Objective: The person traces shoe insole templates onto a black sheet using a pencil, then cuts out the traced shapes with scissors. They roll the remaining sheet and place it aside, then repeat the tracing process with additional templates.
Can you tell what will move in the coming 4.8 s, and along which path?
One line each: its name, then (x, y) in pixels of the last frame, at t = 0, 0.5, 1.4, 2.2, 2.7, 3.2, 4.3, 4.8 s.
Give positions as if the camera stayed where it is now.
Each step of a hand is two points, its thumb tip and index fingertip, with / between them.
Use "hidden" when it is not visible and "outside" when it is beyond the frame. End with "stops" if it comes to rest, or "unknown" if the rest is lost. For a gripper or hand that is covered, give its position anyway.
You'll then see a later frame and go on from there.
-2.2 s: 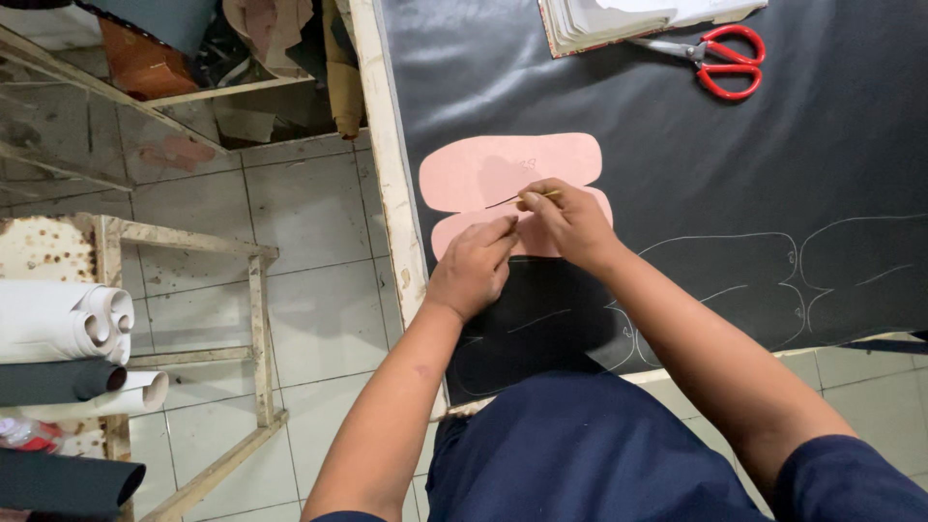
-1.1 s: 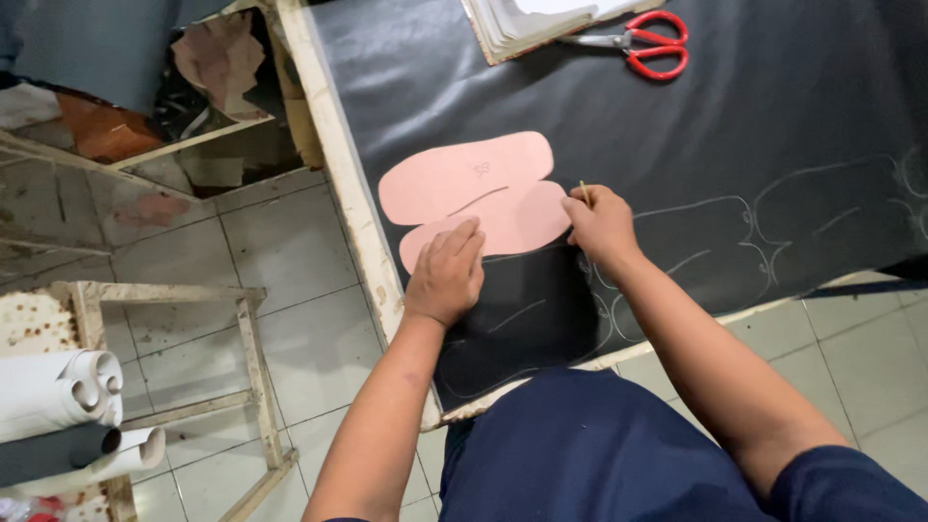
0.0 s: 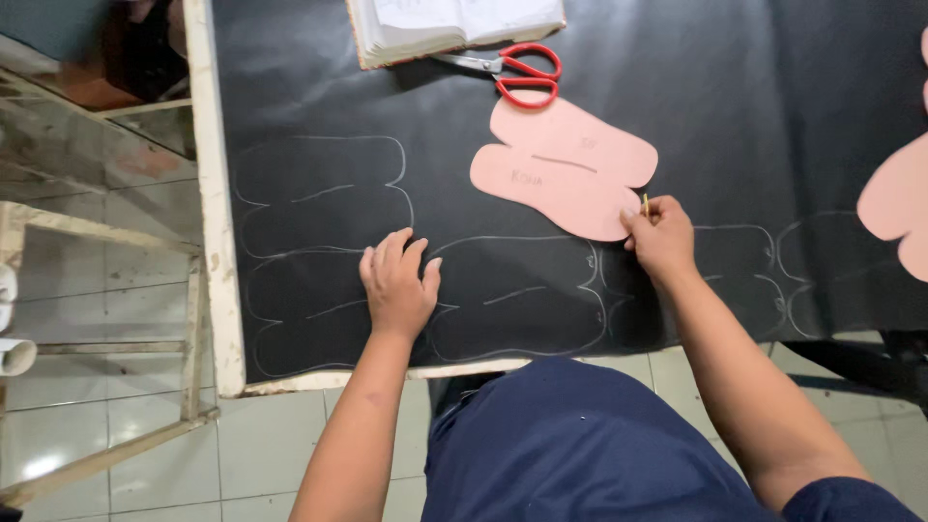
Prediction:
pink insole template marked KONA 38: (566, 164) (506, 183) (500, 181) stops
thin yellow pencil: (645, 206) (608, 197) (605, 197) (599, 198) (467, 187) (421, 216) (501, 118) (588, 143)
left hand: (437, 265)/(423, 240) (435, 248)/(420, 217) (432, 245)/(418, 219) (434, 245)/(425, 222) (524, 270)/(505, 227) (522, 275)/(504, 243) (508, 271)/(505, 223) (507, 272)/(505, 222)
right hand: (627, 212)/(638, 213) (587, 208)/(588, 206) (586, 199)/(587, 197) (583, 201)/(590, 199) (474, 191)/(470, 186) (417, 220)/(423, 216) (495, 118)/(500, 114) (584, 144)/(588, 141)

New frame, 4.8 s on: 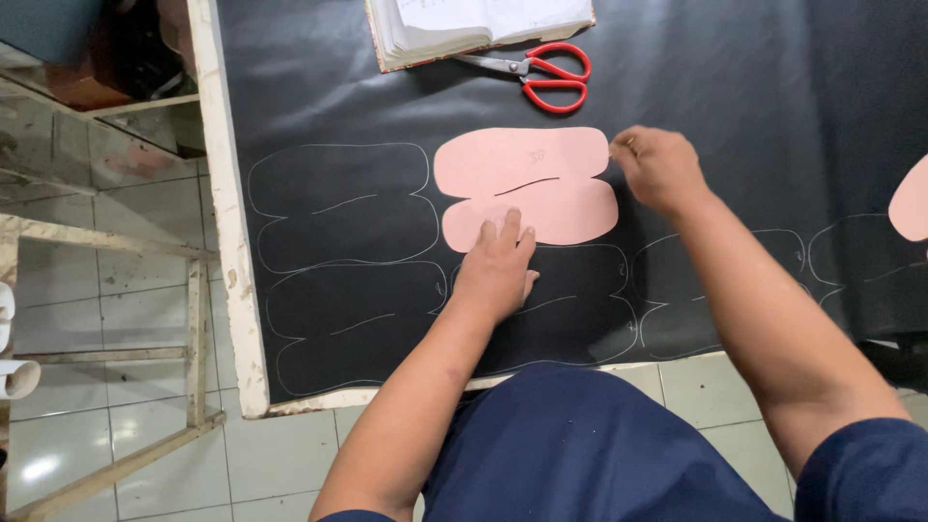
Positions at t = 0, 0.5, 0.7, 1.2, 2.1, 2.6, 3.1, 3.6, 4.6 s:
pink insole template marked KONA 38: (526, 186) (526, 186) (526, 186) (526, 186) (526, 186) (525, 186) (653, 177) (683, 177) (691, 176)
thin yellow pencil: (616, 145) (629, 202) (607, 233) (482, 255) (534, 184) (635, 195) hidden hidden (783, 196)
left hand: (533, 280)/(531, 229) (533, 253)/(526, 236) (524, 210)/(515, 219) (499, 179)/(513, 211) (502, 241)/(511, 221) (498, 244)/(508, 218) (497, 243)/(480, 200) (572, 248)/(561, 206) (622, 242)/(612, 213)
right hand: (612, 146)/(616, 143) (622, 203)/(624, 198) (601, 234)/(603, 230) (486, 262)/(477, 254) (533, 186)/(532, 183) (626, 197)/(619, 196) (715, 212)/(738, 202) (757, 207)/(779, 186) (756, 208)/(774, 175)

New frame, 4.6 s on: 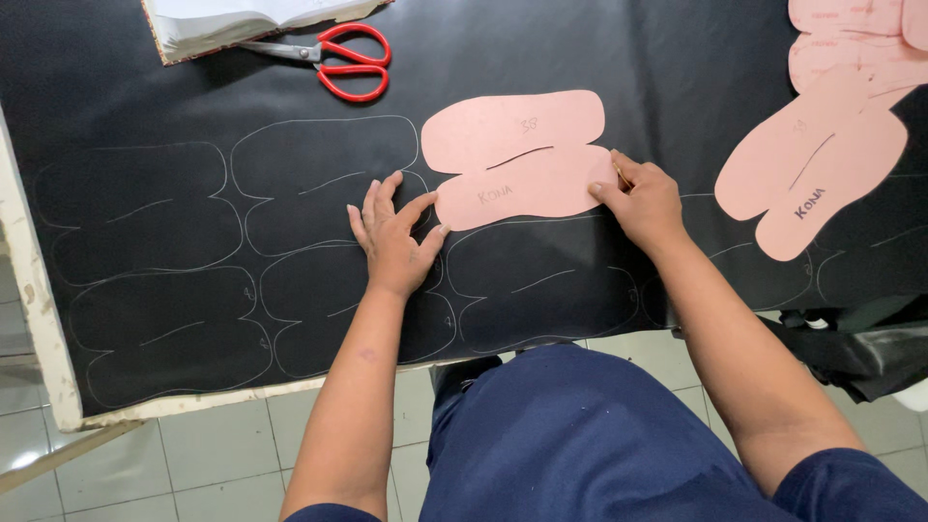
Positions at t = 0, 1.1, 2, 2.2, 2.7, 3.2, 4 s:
thin yellow pencil: (621, 174) (461, 171) (465, 156) (440, 153) (507, 81) (617, 117) (562, 210)
left hand: (447, 231)/(436, 201) (524, 224)/(505, 192) (517, 230)/(523, 204) (514, 232)/(524, 200) (511, 235)/(524, 201) (509, 238)/(524, 201) (516, 176)/(507, 192)
right hand: (593, 188)/(615, 152) (466, 175)/(466, 167) (457, 160)/(468, 161) (436, 157)/(446, 151) (500, 80)/(506, 77) (607, 116)/(612, 115) (551, 214)/(557, 207)

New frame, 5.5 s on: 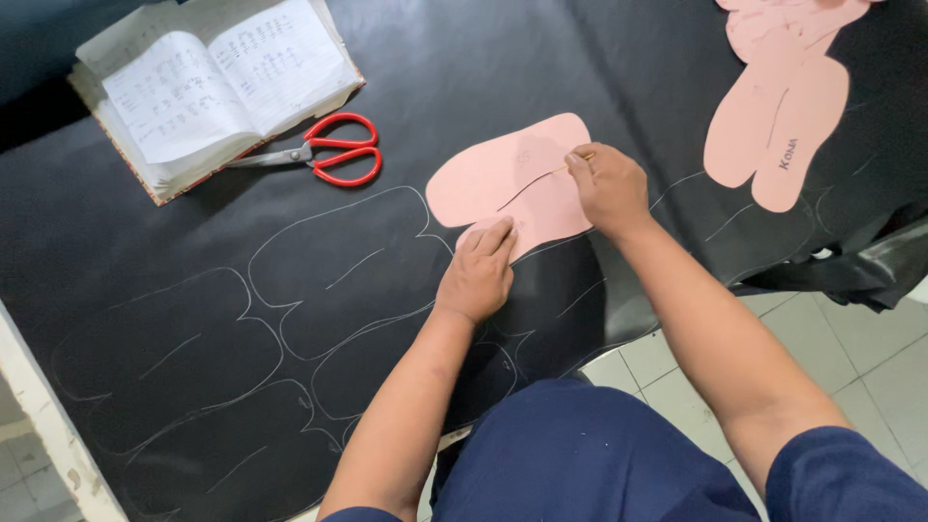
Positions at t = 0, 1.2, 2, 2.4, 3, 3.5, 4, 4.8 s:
thin yellow pencil: (580, 157) (836, 62) hidden hidden hidden hidden hidden hidden
pink insole template with bold KONA lettering: (776, 123) (784, 117) outside outside outside (735, 78) (484, 143) (378, 156)
pink insole template with red print: outside outside (852, 5) (846, 31) outside (857, 110) (472, 322) (417, 299)
pink insole template with red print: (783, 17) (783, 17) (783, 17) outside (879, 103) outside (541, 296) (518, 340)
pink insole template marked 40: hidden hidden hidden hidden hidden (742, 217) (536, 364) (410, 369)
left hand: (506, 267)/(514, 231) (712, 157)/(677, 129) outside (783, 8)/outside (713, 54)/(684, 66) (722, 171)/(688, 155) (478, 358)/(463, 330) (439, 378)/(426, 343)
right hand: (565, 159)/(566, 161) (816, 75)/(809, 69) (832, 70)/(821, 72) (832, 40)/(810, 53) (887, 47)/(871, 37) (765, 66)/(739, 61) (568, 113)/(565, 114) (506, 228)/(506, 224)

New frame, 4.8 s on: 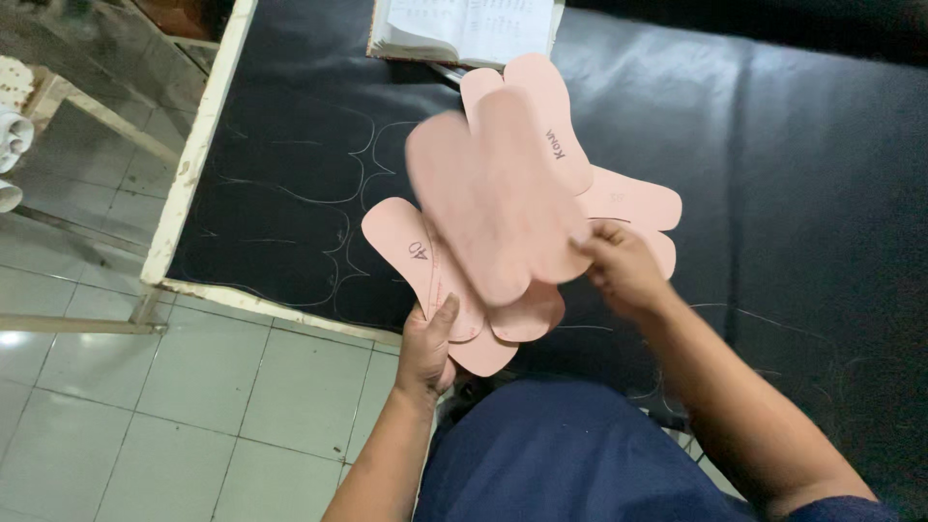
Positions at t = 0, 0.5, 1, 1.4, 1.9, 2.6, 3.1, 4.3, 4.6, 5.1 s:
thin yellow pencil: hidden hidden hidden hidden hidden (736, 225) hidden (331, 207) (353, 200) hidden
pink insole template with bold KONA lettering: (531, 123) (531, 123) (531, 123) (531, 123) (531, 123) (531, 123) (524, 131) (67, 144) outside outside
pink insole template with red print: (493, 196) (737, 130) stops
pink insole template with red print: (525, 310) (542, 253) (586, 275) (550, 235) (575, 232) (773, 128) (807, 135) stops
pink insole template marked 40: (435, 276) (463, 275) (481, 237) (465, 224) (466, 228) (475, 263) (438, 295) (101, 171) outside hidden
left hand: (450, 294)/(458, 272) (469, 292)/(490, 277) (491, 278)/(508, 262) (498, 271)/(506, 258) (469, 265)/(500, 247) (446, 292)/(467, 270) (423, 325)/(431, 306) (108, 214)/(105, 199) outside (90, 186)/(132, 189)
right hand: (578, 240)/(579, 239) (604, 262)/(597, 263) (649, 250)/(639, 245) (619, 280)/(609, 277) (670, 268)/(664, 250) (698, 209)/(683, 211) (546, 189)/(579, 150) (321, 203)/(333, 201) (345, 195)/(360, 194) (441, 213)/(444, 206)

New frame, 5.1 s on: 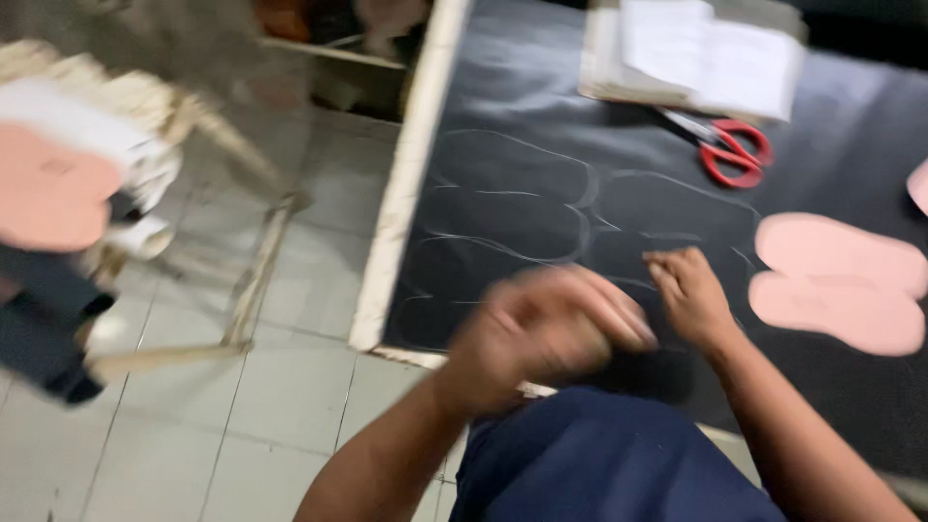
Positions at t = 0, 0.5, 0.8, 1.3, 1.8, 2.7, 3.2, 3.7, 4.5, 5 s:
pink insole template marked KONA 38: (838, 281) (814, 289) (821, 288) outside outside outside outside outside outside outside
right hand: (659, 269)/(653, 259) (840, 335)/(905, 338) (881, 343)/(895, 341) outside outside outside outside outside outside outside

